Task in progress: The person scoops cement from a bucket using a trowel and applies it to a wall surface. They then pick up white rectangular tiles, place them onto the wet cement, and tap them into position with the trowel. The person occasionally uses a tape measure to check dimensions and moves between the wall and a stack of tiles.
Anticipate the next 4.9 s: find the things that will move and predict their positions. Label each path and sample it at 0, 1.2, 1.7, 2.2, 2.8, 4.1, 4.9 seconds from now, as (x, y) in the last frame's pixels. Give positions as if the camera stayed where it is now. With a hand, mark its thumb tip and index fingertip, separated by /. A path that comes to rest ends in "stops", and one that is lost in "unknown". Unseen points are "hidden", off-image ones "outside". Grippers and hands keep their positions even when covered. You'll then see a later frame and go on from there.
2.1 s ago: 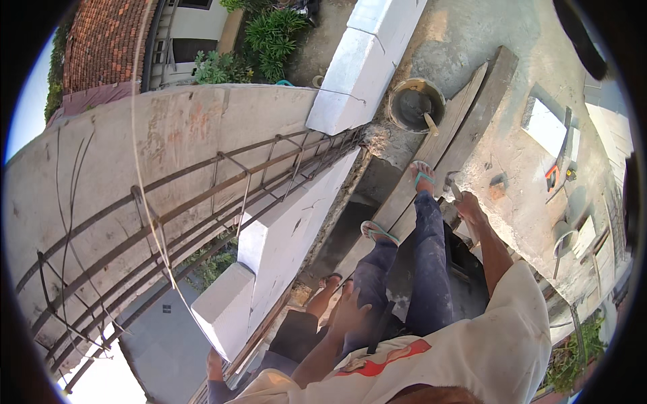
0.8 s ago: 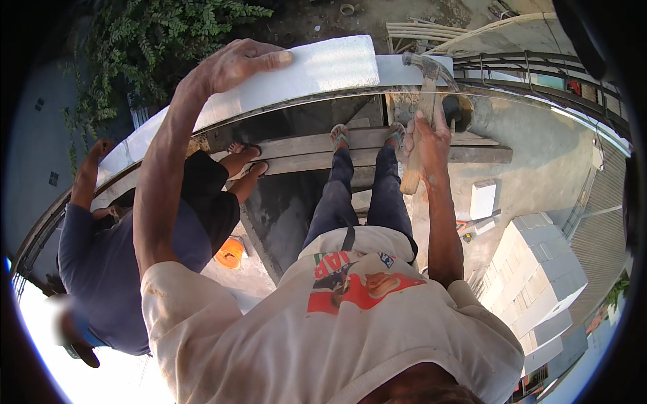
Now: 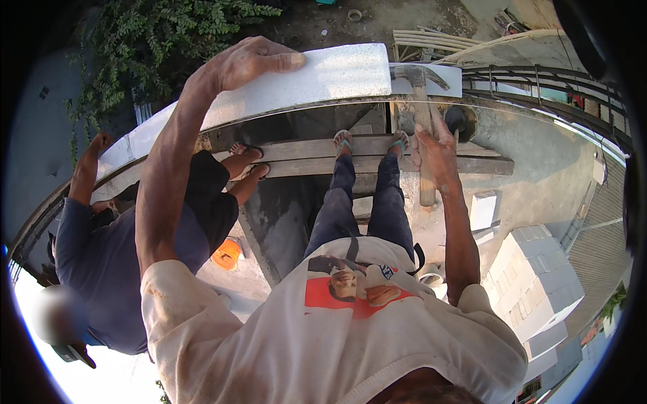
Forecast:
claw hammer with wooden handle: (422, 113) (303, 137) (133, 130) (147, 123) (321, 17) (333, 32) (441, 177)
left hand: (305, 60)/(296, 64) (139, 131)/(138, 118) (147, 124)/(147, 112) (143, 127)/(145, 107) (229, 131)/(225, 70) (224, 115)/(232, 70) (242, 109)/(255, 66)
right hand: (418, 125)/(417, 111) (328, 173)/(312, 130) (171, 140)/(136, 132) (173, 127)/(150, 111) (352, 19)/(333, 6) (357, 45)/(346, 30) (420, 199)/(451, 169)

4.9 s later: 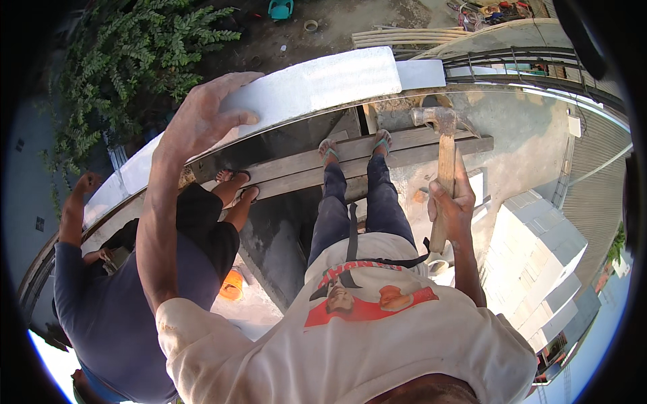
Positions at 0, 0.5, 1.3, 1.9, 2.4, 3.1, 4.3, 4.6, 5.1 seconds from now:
claw hammer with wooden handle: (446, 160) (437, 113) (422, 118) (430, 171) (368, 159) (183, 107) (423, 245) (420, 227) (415, 202)
left hand: (251, 121)/(257, 76) (252, 120)/(257, 76) (250, 120)/(249, 78) (183, 113)/(183, 88) (145, 183)/(121, 152) (148, 170)/(127, 143) (309, 225)/(303, 223) (308, 195)/(297, 190) (356, 205)/(343, 183)
right hand: (433, 183)/(452, 151) (425, 131)/(438, 108) (417, 139)/(423, 108) (423, 191)/(427, 168) (377, 189)/(360, 160) (207, 133)/(164, 132) (414, 254)/(417, 256) (400, 256)/(402, 259) (412, 213)/(409, 215)

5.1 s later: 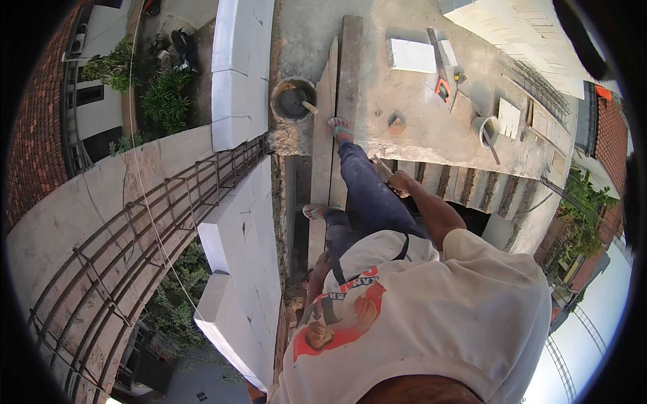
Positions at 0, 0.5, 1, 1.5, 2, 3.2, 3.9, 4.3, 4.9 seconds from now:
claw hammer with wooden handle: (382, 169) (360, 75) stops
yellow and black tape measure: (459, 77) (459, 77) (459, 77) (459, 77) (462, 82) (362, 174) (216, 106) (212, 114) (282, 103)
left hand: (336, 260)/(321, 251) (354, 217)/(320, 199) (359, 194)/(331, 174) (379, 164)/(361, 153) (405, 176)/(394, 171) (359, 170)/(353, 173) (277, 237)/(274, 236) (381, 227)/(380, 229) (321, 238)/(317, 234)
right hand: (388, 186)/(389, 188) (364, 93)/(365, 84) (409, 145)/(401, 152) (456, 123)/(457, 130) (456, 82)/(465, 82) (380, 168)/(346, 164) (226, 102)/(199, 117) (224, 108)/(198, 123) (296, 99)/(270, 104)

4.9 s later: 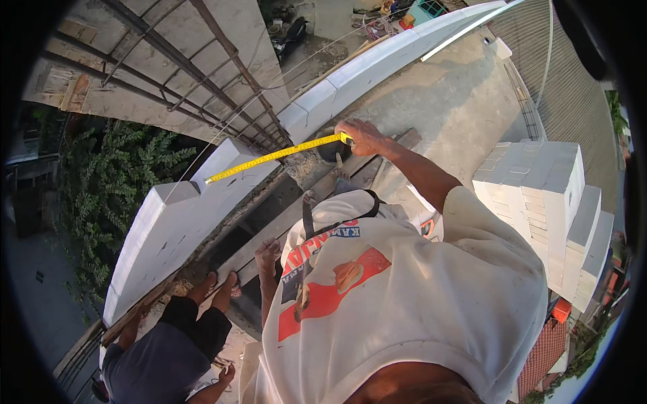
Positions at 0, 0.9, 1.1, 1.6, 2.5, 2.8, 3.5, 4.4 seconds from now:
yellow and black tape measure: (347, 138) (395, 281) (415, 273) (478, 231) (525, 138) (529, 109) (539, 81) (555, 127)
left hand: (275, 244)/(273, 240) (327, 216)/(315, 207) (349, 216)/(336, 210) (478, 223)/(467, 216) (517, 142)/(511, 142) (522, 111)/(516, 113) (534, 78)/(531, 82) (554, 130)/(550, 132)
right hand: (353, 145)/(338, 132) (378, 279)/(389, 275) (397, 268)/(410, 264) (476, 219)/(467, 214) (515, 142)/(510, 144) (528, 123)/(526, 126) (533, 111)/(531, 113) (531, 131)/(528, 133)

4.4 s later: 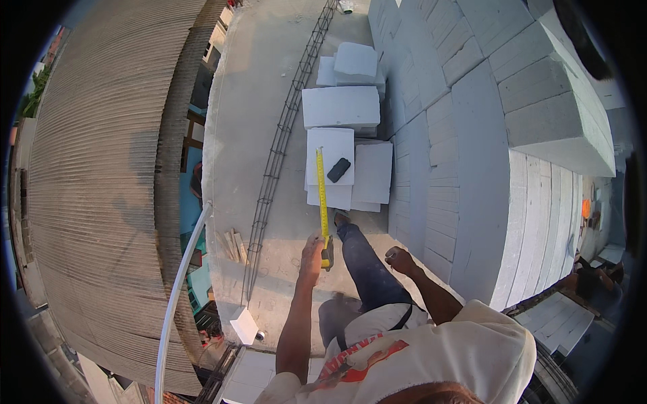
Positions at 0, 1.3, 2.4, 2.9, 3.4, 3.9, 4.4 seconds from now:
yellow and black tape measure: (327, 255) (333, 95) (289, 281) (290, 256) (521, 250) (532, 258) (532, 258)
small white block offcut: (356, 61) (356, 61) (350, 73) (380, 190) (371, 342) (339, 359) (431, 359)
left hand: (321, 238)/(323, 230) (330, 87)/(325, 86) (296, 275)/(289, 276) (290, 240)/(296, 238) (501, 261)/(542, 236) (517, 301)/(550, 290) (482, 338)/(482, 329)
right hand: (386, 260)/(388, 257) (385, 188)/(390, 185) (364, 86)/(365, 64) (381, 211)/(400, 194) (356, 353)/(375, 356) (336, 356)/(340, 366) (434, 364)/(424, 373)

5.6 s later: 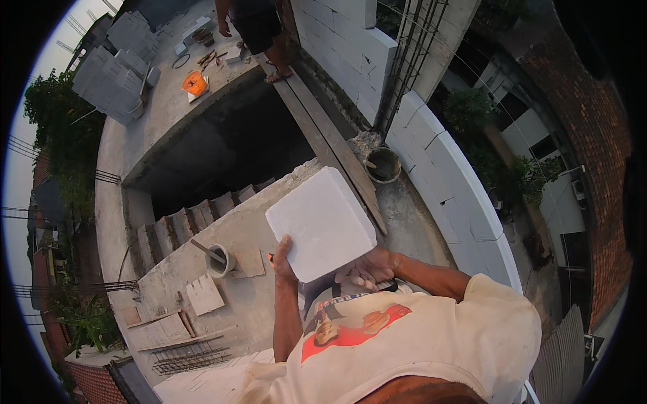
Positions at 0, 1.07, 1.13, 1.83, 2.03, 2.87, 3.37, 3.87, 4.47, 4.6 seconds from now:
small white block offcut: (320, 224) (251, 224) (252, 226) hidden hidden hidden (268, 162) (277, 112) (271, 77) (276, 71)
cement trowel with wooden handle: (371, 165) (371, 165) (371, 165) (382, 174) (389, 175) (378, 176) (372, 116) (381, 34) (392, 57) (390, 59)
left hand: (286, 238)/(297, 223) (253, 236)/(243, 221) (250, 239)/(240, 221) unknown
right hand: (349, 246)/(338, 278) (364, 175)/(364, 183) (363, 169)/(363, 178) (381, 181)/(380, 185) (390, 186)/(394, 187) (377, 190)/(385, 189) (364, 129)/(372, 136) (377, 53)/(382, 53) (383, 79)/(394, 70) (374, 81)/(386, 74)

